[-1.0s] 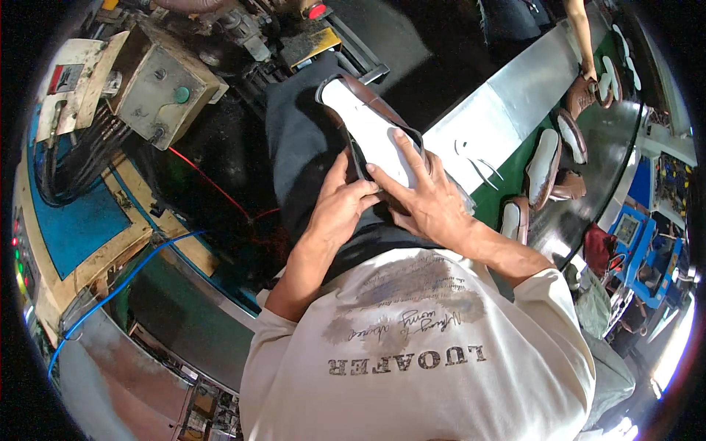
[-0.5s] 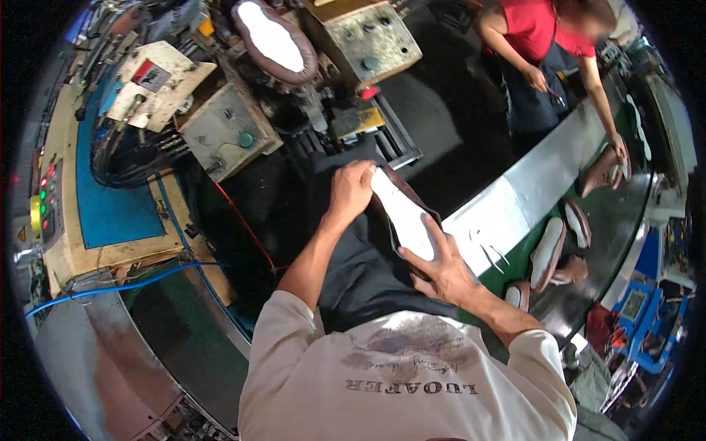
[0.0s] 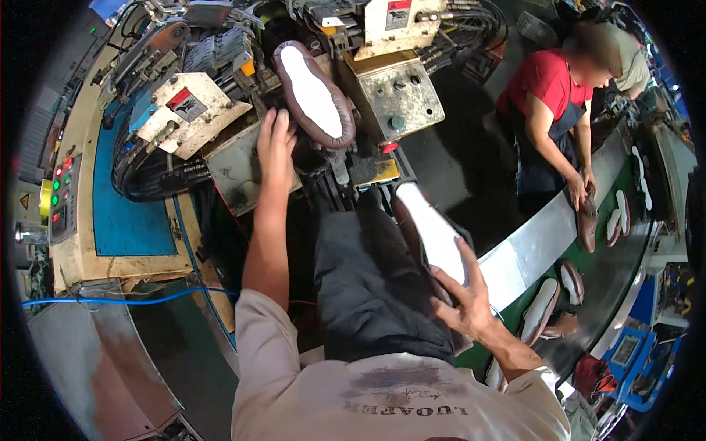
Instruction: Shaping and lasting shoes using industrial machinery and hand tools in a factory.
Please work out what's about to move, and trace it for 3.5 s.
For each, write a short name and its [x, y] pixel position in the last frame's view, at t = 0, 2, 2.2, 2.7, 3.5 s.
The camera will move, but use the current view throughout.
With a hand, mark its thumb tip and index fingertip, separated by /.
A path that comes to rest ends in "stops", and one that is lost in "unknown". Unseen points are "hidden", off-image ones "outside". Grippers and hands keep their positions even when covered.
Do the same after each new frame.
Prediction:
brown shoe with white insole: [434, 240] [272, 39] [273, 33] hidden hidden
brown shoe with white insole: [313, 94] [356, 239] [353, 238] [338, 219] [277, 291]
left hand: [284, 117]/[289, 114] [334, 216]/[349, 218] [331, 215]/[355, 221] [327, 214]/[341, 202] [272, 305]/[265, 290]
right hand: [437, 302]/[432, 271] [269, 76]/[267, 49] [265, 73]/[265, 47] [362, 212]/[357, 197] [418, 253]/[411, 246]

